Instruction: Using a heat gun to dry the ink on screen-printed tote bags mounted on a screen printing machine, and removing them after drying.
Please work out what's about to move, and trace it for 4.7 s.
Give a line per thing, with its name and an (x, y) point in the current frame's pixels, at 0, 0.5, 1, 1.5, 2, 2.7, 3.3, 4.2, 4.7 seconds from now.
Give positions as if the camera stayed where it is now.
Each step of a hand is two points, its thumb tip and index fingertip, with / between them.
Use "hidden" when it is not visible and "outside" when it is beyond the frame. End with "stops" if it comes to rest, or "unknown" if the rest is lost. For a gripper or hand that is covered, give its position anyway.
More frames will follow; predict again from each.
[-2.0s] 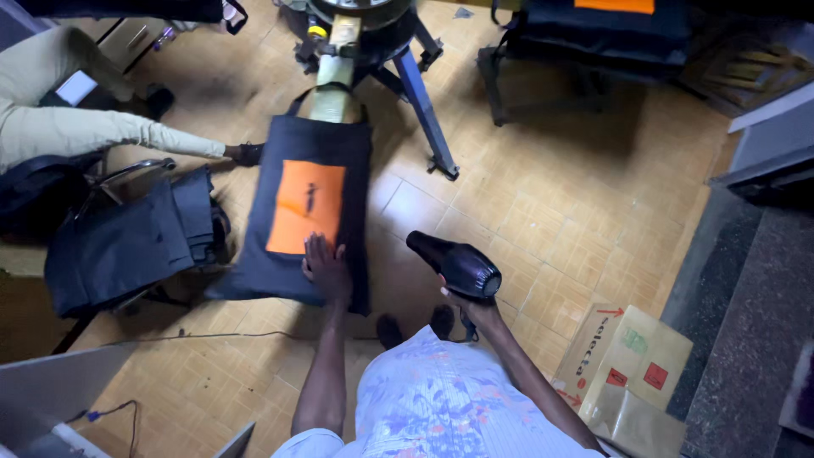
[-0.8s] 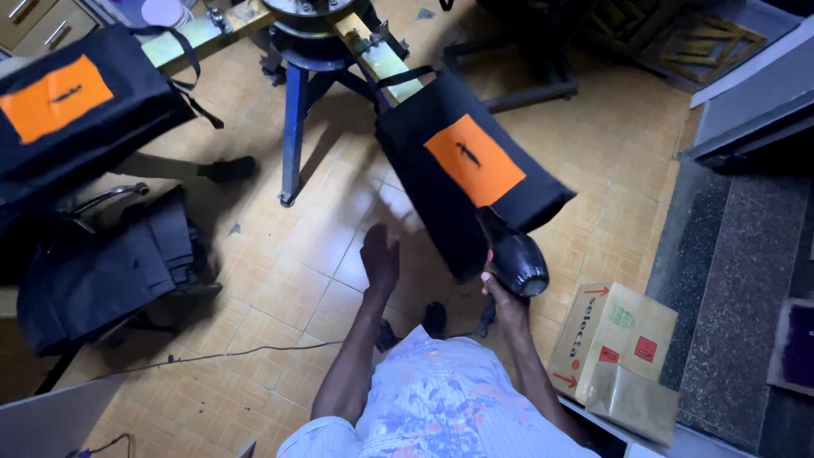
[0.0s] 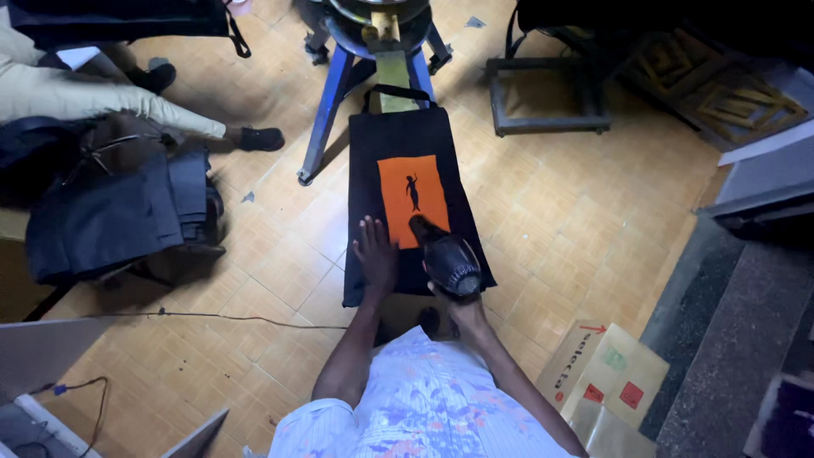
black hair dryer: (448, 260) (453, 248) (448, 260) (465, 250) (455, 256) (456, 230) (452, 232) (459, 245) (445, 267)
right hand: (417, 269)/(449, 264) (428, 268)/(436, 274) (434, 271)/(443, 278) (438, 275)/(448, 283) (426, 281)/(442, 287) (431, 253)/(437, 256) (431, 257)/(439, 266) (432, 269)/(440, 270) (434, 276)/(447, 276)

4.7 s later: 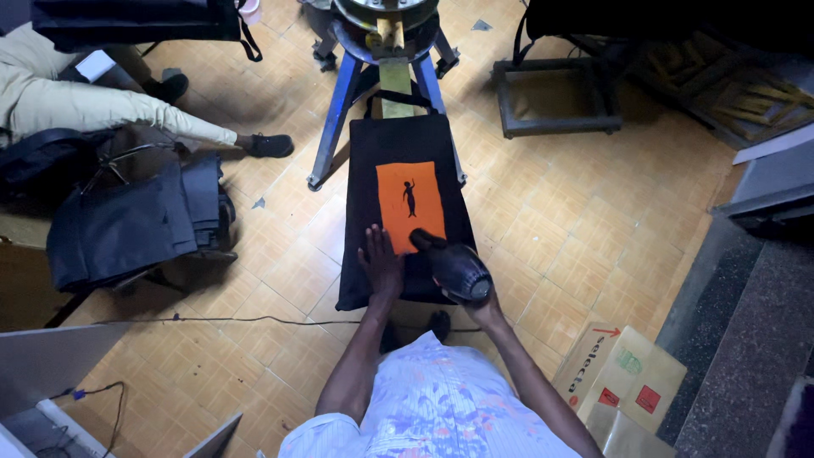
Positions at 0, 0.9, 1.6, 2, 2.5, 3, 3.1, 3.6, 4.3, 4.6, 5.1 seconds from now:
black hair dryer: (457, 268) (460, 271) (463, 250) (469, 242) (460, 267) (466, 275) (464, 275) (477, 291) (574, 283) (504, 289) (464, 273)
black tote bag with orange print: (408, 210) (405, 214) (405, 212) (403, 212) (405, 211) (371, 211) (349, 208) (146, 20) stops
black tote bag with orange print: (608, 17) (608, 17) (608, 17) (608, 17) (608, 17) (608, 17) (608, 17) (608, 17) (608, 17) (483, 196) (407, 215)
left hand: (407, 251)/(385, 229) (406, 250)/(382, 231) (406, 253)/(382, 234) (406, 253)/(381, 232) (407, 252)/(381, 233) (401, 250)/(378, 230) (404, 250)/(379, 230) (407, 229)/(402, 219) (437, 235)/(434, 221) (440, 240)/(431, 221) (410, 251)/(381, 228)
right hand: (446, 278)/(459, 278) (448, 283)/(465, 275) (443, 274)/(452, 275) (446, 275)/(455, 281) (447, 279)/(455, 286) (474, 274)/(461, 272) (475, 274)/(464, 277) (452, 298)/(465, 294) (534, 293)/(542, 298) (483, 308)/(492, 301) (426, 298)/(442, 284)

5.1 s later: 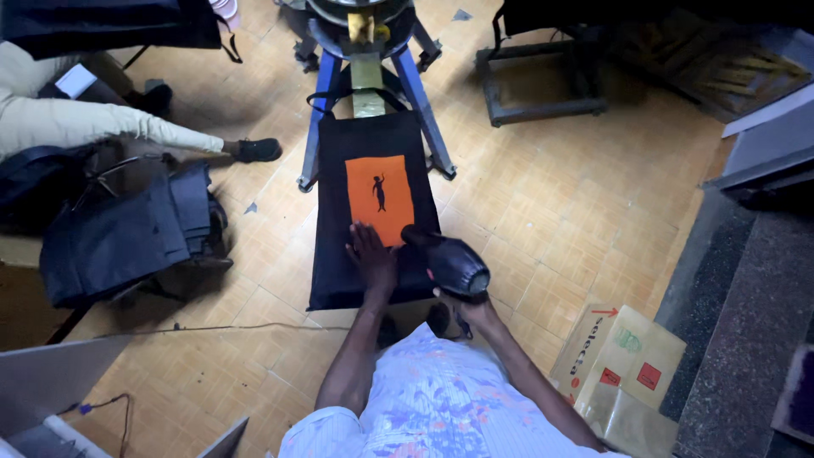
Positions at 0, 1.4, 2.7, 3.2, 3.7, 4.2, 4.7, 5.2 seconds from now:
black hair dryer: (452, 262) (382, 149) (405, 244) (419, 242) (454, 259) (528, 246) (573, 237) (503, 228)
black tote bag with orange print: (378, 205) (344, 208) (334, 209) (292, 210) outside stops
black tote bag with orange print: (585, 13) (585, 13) (585, 13) (585, 13) (585, 13) (585, 13) (585, 13) (437, 182)
rotating screen printing carousel: (361, 15) (347, 5) (348, 1) (350, 3) outside stops
left hand: (399, 245)/(369, 225) (390, 246)/(362, 230) (303, 238)/(327, 256) (340, 250)/(329, 240) (373, 243)/(374, 236) (400, 243)/(402, 242) (400, 243)/(400, 237) (429, 238)/(412, 217)
right hand: (416, 290)/(432, 275) (368, 172)/(376, 177) (393, 275)/(405, 271) (395, 270)/(406, 257) (439, 295)/(449, 293) (497, 268)/(502, 269) (537, 254)/(542, 255) (475, 255)/(480, 255)

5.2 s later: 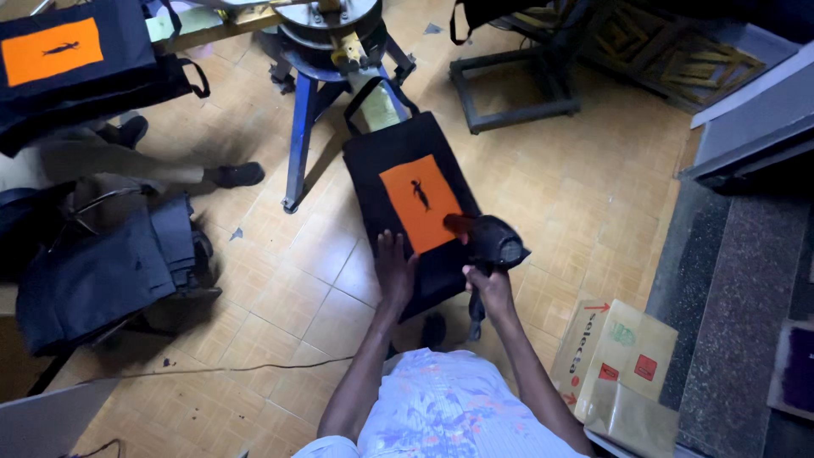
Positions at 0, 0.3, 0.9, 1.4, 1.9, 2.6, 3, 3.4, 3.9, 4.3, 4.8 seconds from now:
black hair dryer: (491, 239) (467, 236) (443, 248) (448, 241) (442, 260) (441, 231) (429, 224) (424, 226) (426, 208) (424, 241) (435, 266)
black tote bag with orange print: (421, 205) (397, 214) (380, 223) (385, 226) (388, 226) (374, 229) (369, 231) (370, 228) (373, 226) (374, 225) (379, 222)
left hand: (419, 253)/(400, 233) (410, 263)/(378, 243) (392, 266)/(359, 249) (392, 266)/(360, 249) (392, 266)/(364, 251) (394, 270)/(364, 254) (389, 269)/(355, 256) (376, 266)/(342, 259) stops
right hand: (465, 268)/(470, 267) (450, 270)/(455, 271) (431, 276)/(441, 283) (433, 274)/(441, 285) (428, 282)/(445, 290) (423, 260)/(432, 261) (415, 259)/(420, 258) (411, 259)/(419, 255) (409, 241)/(414, 247) (415, 277)/(426, 277) (425, 296)/(435, 291)

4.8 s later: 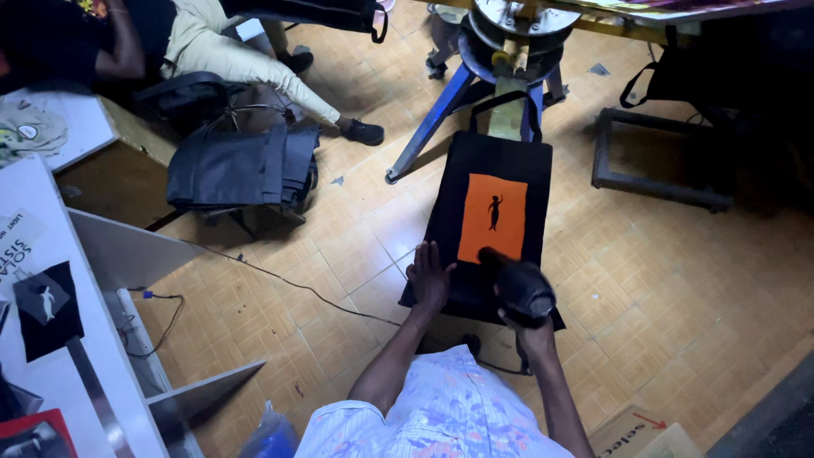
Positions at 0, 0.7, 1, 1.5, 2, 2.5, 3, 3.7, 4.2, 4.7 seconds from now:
black hair dryer: (521, 288) (551, 273) (541, 259) (547, 266) (522, 278) (510, 297) (543, 331) (663, 348) (552, 292) (543, 270)
black tote bag with orange print: (725, 70) (725, 70) (725, 70) (725, 70) (725, 70) (725, 70) (725, 70) (725, 70) (530, 212) (518, 216)
black tote bag with orange print: (492, 223) (498, 222) (505, 221) (504, 226) (485, 222) (400, 179) outside stops
rotating screen printing carousel: (519, 31) (519, 31) (519, 31) (519, 31) (527, 31) (534, 27) (543, 25) (543, 25) (543, 40) (536, 42)
left hand: (457, 262)/(434, 242) (463, 265)/(440, 241) (480, 279)/(461, 250) (472, 278)/(452, 250) (450, 265)/(432, 240) (452, 267)/(447, 249) (468, 261)/(470, 252) (480, 269)/(481, 253) (490, 277)/(474, 248) (475, 278)/(452, 247)
right hand: (499, 310)/(510, 311) (514, 296)/(524, 300) (508, 281)/(511, 290) (514, 280)/(516, 292) (491, 294)/(503, 302) (486, 314)/(498, 314) (527, 360)/(537, 375) (610, 340)/(613, 343) (524, 312)/(537, 309) (512, 289)/(516, 296)

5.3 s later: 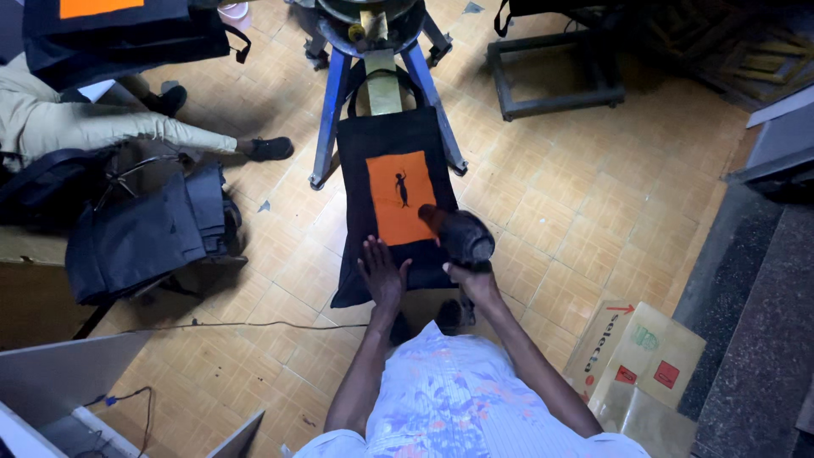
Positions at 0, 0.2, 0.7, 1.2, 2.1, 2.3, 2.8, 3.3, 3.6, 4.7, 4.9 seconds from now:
black hair dryer: (462, 235) (455, 242) (458, 225) (461, 231) (451, 247) (455, 244) (466, 230) (451, 242) (451, 248) (442, 203) (431, 240)
black tote bag with orange print: (401, 201) (401, 201) (403, 201) (403, 202) (401, 202) (400, 202) (401, 203) (397, 202) (397, 202) (346, 203) (294, 200)
left hand: (413, 258)/(381, 238) (413, 258)/(381, 238) (406, 254)/(372, 236) (361, 250)/(344, 253) (354, 252)/(350, 259) (353, 252)/(350, 258) (354, 253)/(350, 259) (350, 253)/(348, 259) (350, 254)/(346, 258) (397, 246)/(372, 229) (385, 251)/(369, 235)
right hand: (442, 265)/(450, 271) (440, 267)/(451, 273) (441, 256)/(449, 259) (442, 261)/(450, 262) (434, 268)/(450, 262) (425, 268)/(443, 259) (443, 260)/(452, 257) (436, 269)/(447, 272) (439, 263)/(446, 266) (429, 233)/(435, 241) (407, 270)/(420, 254)

